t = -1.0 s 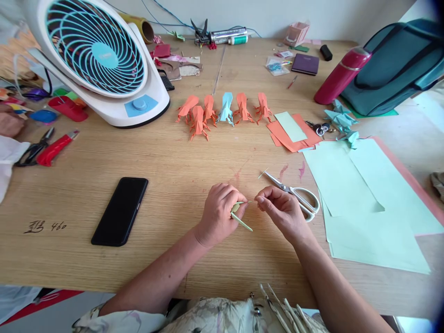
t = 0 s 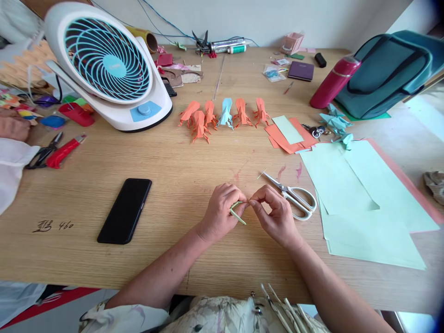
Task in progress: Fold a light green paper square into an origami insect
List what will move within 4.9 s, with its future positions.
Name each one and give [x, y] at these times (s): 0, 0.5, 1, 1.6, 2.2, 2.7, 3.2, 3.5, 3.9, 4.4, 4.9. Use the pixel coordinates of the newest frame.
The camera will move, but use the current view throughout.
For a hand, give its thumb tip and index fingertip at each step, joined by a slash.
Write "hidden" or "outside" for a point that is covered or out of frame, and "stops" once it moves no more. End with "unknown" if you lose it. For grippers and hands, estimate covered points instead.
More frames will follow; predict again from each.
light green origami insect: [236, 207] [236, 196] [238, 199] [240, 194] [244, 196] [244, 197] [245, 197] [247, 199] [249, 197] stops
left hand: [248, 202]/[245, 206] [245, 196]/[246, 198] [248, 199]/[250, 196] [244, 195]/[247, 194] [248, 199]/[251, 195] [250, 200]/[245, 198] [247, 200]/[239, 197] [247, 201]/[241, 201] stops
right hand: [252, 201]/[254, 208] [251, 198]/[254, 194] [253, 197]/[255, 201] [253, 197]/[256, 203] [250, 200]/[253, 199] [252, 200]/[255, 205] [247, 203]/[249, 201] [248, 201]/[249, 202] [251, 198]/[252, 200] stops

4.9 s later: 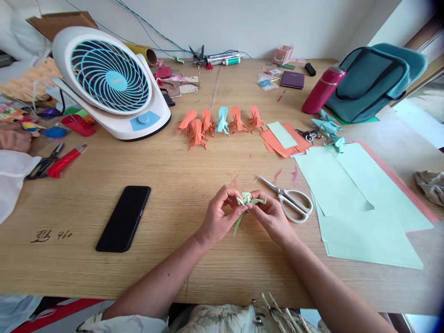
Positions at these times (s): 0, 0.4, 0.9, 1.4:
left hand: [248, 205]/[240, 204] [246, 203]/[245, 202] [242, 203]/[246, 203] [234, 202]/[240, 203]

